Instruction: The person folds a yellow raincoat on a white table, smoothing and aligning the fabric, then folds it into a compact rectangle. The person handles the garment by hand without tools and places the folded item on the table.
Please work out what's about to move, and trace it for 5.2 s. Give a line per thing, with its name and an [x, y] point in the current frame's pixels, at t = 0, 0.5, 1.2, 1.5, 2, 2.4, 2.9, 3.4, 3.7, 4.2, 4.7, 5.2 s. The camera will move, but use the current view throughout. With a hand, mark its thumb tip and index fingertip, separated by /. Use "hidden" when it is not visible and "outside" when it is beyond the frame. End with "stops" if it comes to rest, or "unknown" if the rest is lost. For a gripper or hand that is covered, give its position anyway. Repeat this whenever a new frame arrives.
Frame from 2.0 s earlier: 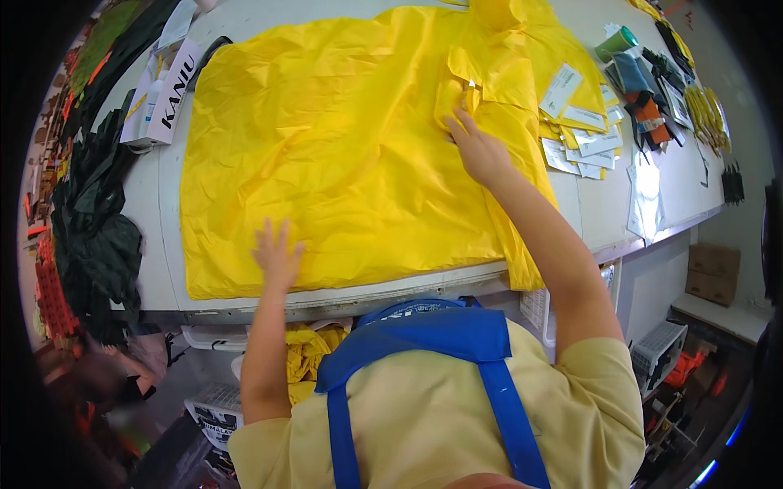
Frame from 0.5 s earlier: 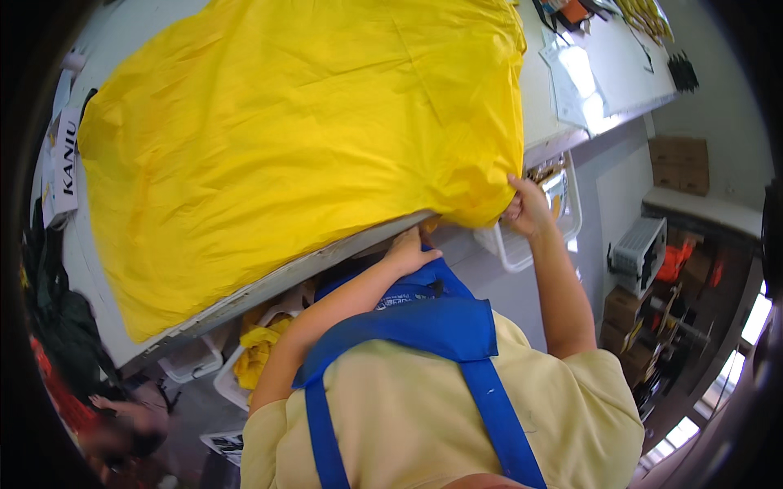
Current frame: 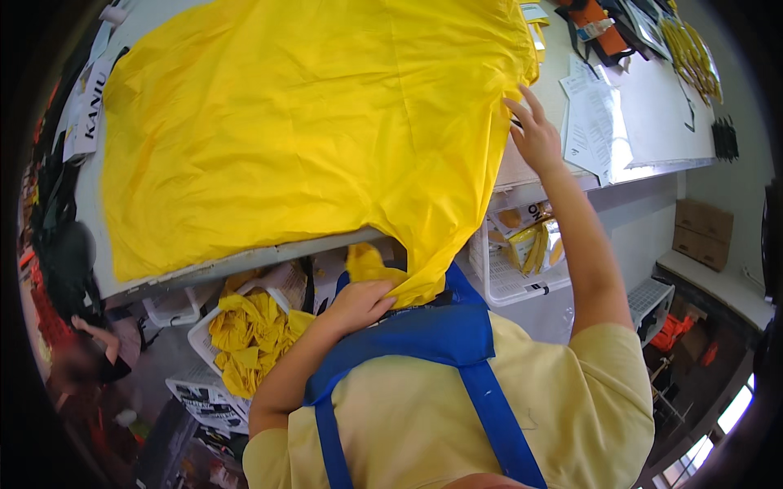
yellow raincoat: [318, 134] [312, 148] [227, 154] [165, 184] [155, 183] [153, 175] [157, 173] [144, 190] [143, 190] [141, 190] [139, 188] [143, 174]
small metal thread snips: [516, 126] [475, 153] [413, 197] [373, 194] [280, 191] [268, 191] [277, 151] [260, 174] [244, 182] [243, 180] [241, 181] [274, 171]
left hand: [393, 303]/[389, 292] [225, 314]/[221, 292] [182, 230]/[182, 219] [148, 217]/[149, 198] [174, 201]/[185, 191] [170, 194]/[176, 188] [167, 202]/[175, 195] [153, 209]/[163, 199] [154, 209]/[165, 199] [156, 214]/[165, 201] [158, 215]/[168, 200] [165, 202]/[177, 180]
right hand: [516, 128]/[513, 110] [510, 125]/[513, 122] [394, 215]/[389, 199] [268, 216]/[280, 192] [225, 146]/[211, 157] [202, 199]/[193, 188] [202, 193]/[208, 193] [208, 214]/[213, 187] [194, 219]/[198, 198] [192, 223]/[199, 194] [191, 220]/[194, 195] [206, 200]/[210, 183]

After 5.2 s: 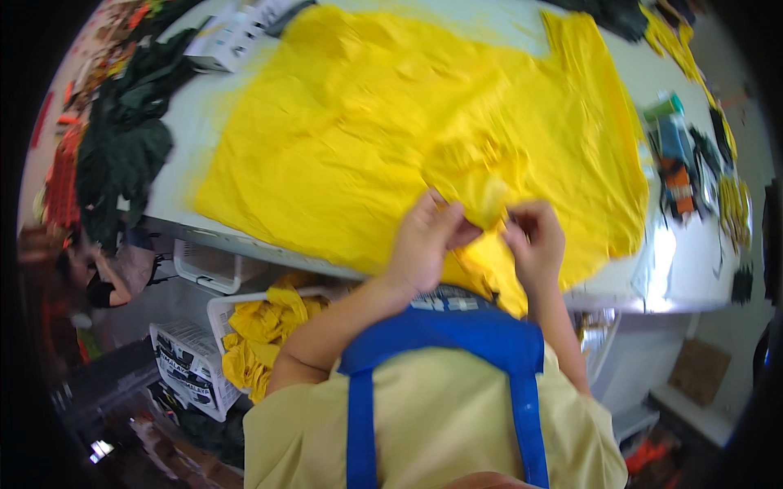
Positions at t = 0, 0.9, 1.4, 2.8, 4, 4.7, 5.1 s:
yellow raincoat: [422, 153] [448, 130] [478, 167] [449, 175] [494, 165] [419, 174] [430, 172]
small metal thread snips: [519, 227] [500, 225] [493, 224] [532, 208] [532, 208] [532, 208] [527, 191]
white printed paper sheet: [657, 264] [657, 264] [657, 264] [700, 276] [654, 260] stops
left hand: [460, 202]/[466, 189] [470, 250]/[473, 216] [459, 256]/[469, 238] [352, 236]/[340, 220] [382, 236]/[391, 204] [417, 234]/[429, 207] [356, 233]/[348, 208]
right hand: [495, 224]/[509, 216] [489, 218]/[467, 210] [476, 233]/[483, 226] [680, 321]/[684, 320] [507, 214]/[498, 195] [455, 210]/[461, 191] [498, 211]/[510, 196]

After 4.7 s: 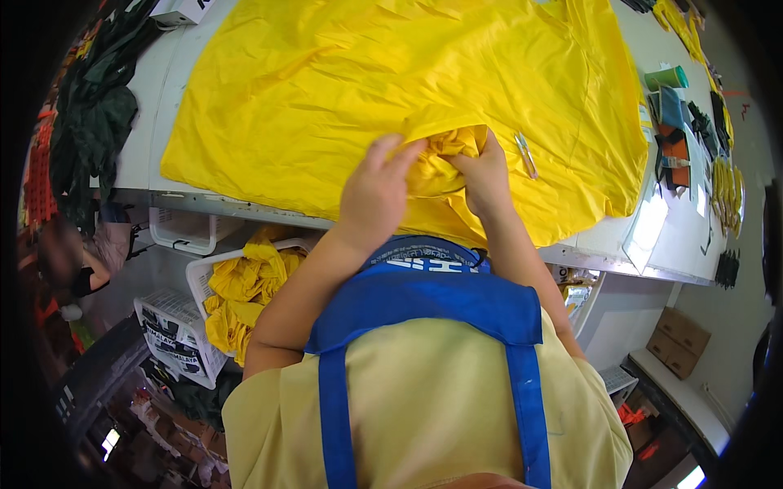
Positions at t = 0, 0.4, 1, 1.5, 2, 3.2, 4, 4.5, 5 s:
yellow raincoat: [404, 110] [415, 110] [415, 117] [459, 124] [481, 125] [409, 124] [387, 124] [390, 138] [405, 115]
small metal thread snips: [526, 155] [522, 138] [498, 196] [496, 208] hidden [613, 227] stops
left hand: [400, 177]/[415, 147] [331, 177]/[323, 150] [296, 149]/[302, 144] [286, 113]/[293, 115] [265, 157]/[266, 153] [308, 133]/[316, 121] [243, 186]/[226, 174] [209, 207]/[210, 195] [290, 116]/[278, 97]
right hand: [444, 151]/[452, 131] [490, 157]/[504, 141] [504, 202]/[505, 200] [495, 211]/[494, 203] [615, 217]/[623, 203] [506, 204]/[516, 179] [511, 269]/[506, 248] [570, 263]/[569, 246] [543, 123]/[553, 108]

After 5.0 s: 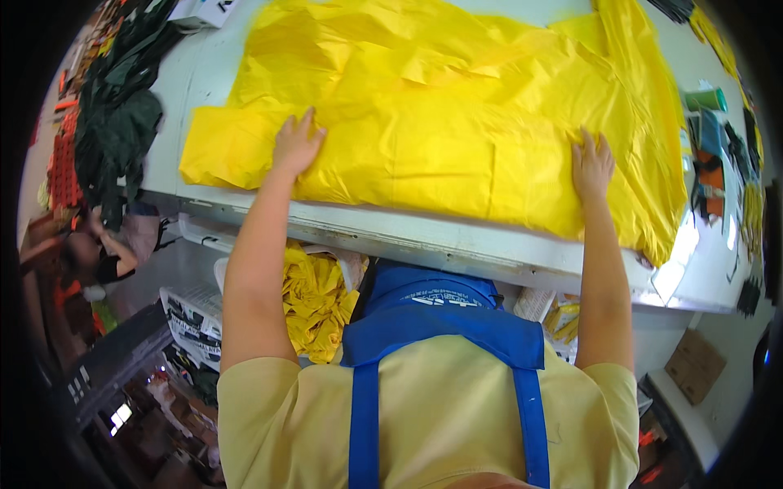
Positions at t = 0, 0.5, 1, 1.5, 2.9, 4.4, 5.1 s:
yellow raincoat: [440, 134] [431, 116] [398, 91] [387, 96] [486, 131] [399, 121] [486, 116]
left hand: [319, 130]/[307, 109] [258, 40]/[242, 41] [184, 52]/[192, 40] [182, 31]/[170, 23] [419, 217]/[436, 186] [292, 148]/[281, 123] [439, 149]/[440, 114]
right hand: [582, 147]/[593, 131] [584, 170]/[590, 152] [585, 177]/[590, 160] [583, 170]/[589, 153] [622, 213]/[635, 204] [597, 160]/[600, 153] [639, 94]/[646, 89]

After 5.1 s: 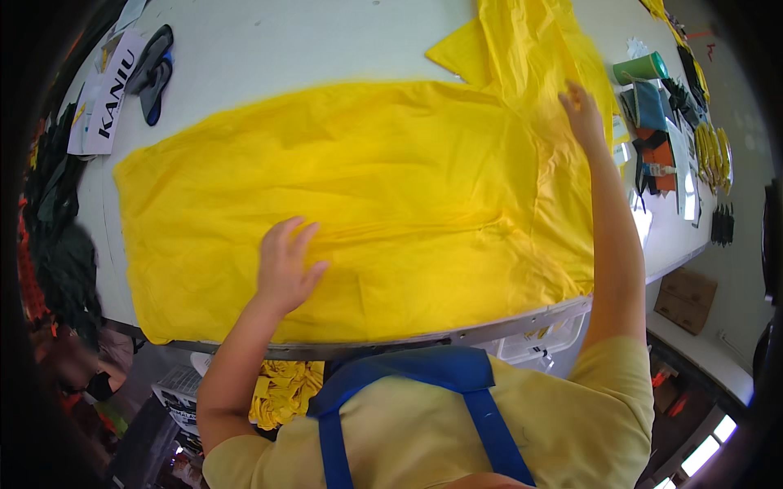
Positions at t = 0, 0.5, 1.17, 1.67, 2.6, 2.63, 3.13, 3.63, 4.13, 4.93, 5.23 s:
yellow raincoat: [367, 208] [414, 169] [389, 219] [404, 216] [345, 221] [344, 223] [343, 227] [348, 226] [401, 216] [387, 221] [381, 217]
small metal thread snips: hidden hidden hidden hidden hidden hidden hidden hidden hidden [463, 317] [457, 339]
left hand: [326, 264]/[316, 227] [505, 160]/[509, 121] [371, 99]/[360, 82] [485, 83]/[470, 86] [313, 252]/[314, 237] [321, 260]/[320, 242] [351, 242]/[349, 222] [359, 263]/[373, 258] [360, 252]/[375, 249] [416, 284]/[431, 277] [418, 290]/[432, 282]
right hand: [558, 99]/[567, 87] [587, 21]/[579, 10] [549, 211]/[550, 188] [583, 204]/[579, 196] [361, 226]/[352, 164] [364, 236]/[352, 167] [406, 251]/[398, 191] [408, 252]/[411, 224] [594, 285]/[608, 281] [455, 297]/[459, 291] [447, 316]/[450, 308]

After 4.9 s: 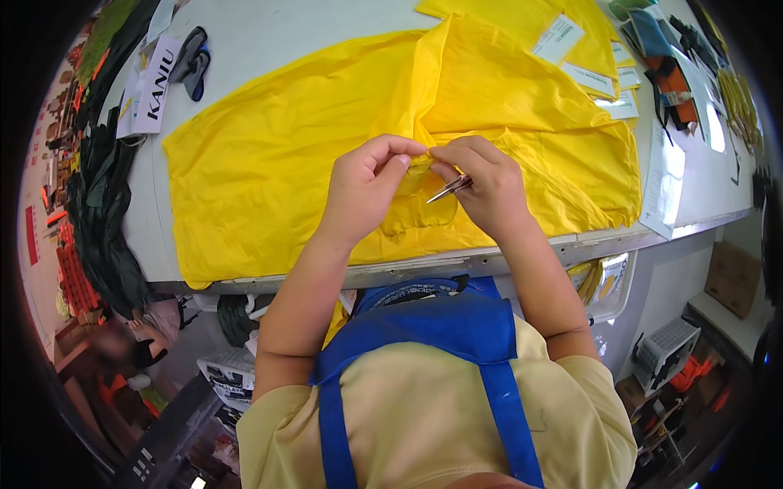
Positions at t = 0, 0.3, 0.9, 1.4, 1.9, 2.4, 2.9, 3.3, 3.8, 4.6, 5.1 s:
yellow raincoat: [404, 153] [390, 148] [388, 146] [387, 147] [384, 146] [381, 145] [383, 146] [377, 143] [373, 134] [363, 142] [370, 152]
small metal thread snips: [451, 188] [445, 207] [449, 156] [454, 152] [438, 181] [462, 153] [448, 157] [515, 92] [544, 38] [557, 42] [557, 42]
left hand: [403, 159]/[417, 154] [404, 161]/[417, 155] [403, 153]/[416, 144] [403, 155]/[421, 145] [406, 154]/[409, 137] [410, 152]/[412, 135] [410, 152]/[412, 134] [405, 149]/[407, 135] [394, 155]/[395, 133] [325, 143]/[313, 123] [280, 128]/[283, 129]
right hand: [441, 169]/[440, 156] [433, 184]/[431, 171] [457, 174]/[444, 137] [457, 168]/[451, 135] [449, 173]/[437, 151] [470, 167]/[476, 139] [460, 167]/[464, 148] [488, 110]/[490, 92] [530, 37]/[536, 38] [364, 138]/[371, 109] [548, 82]/[550, 87]

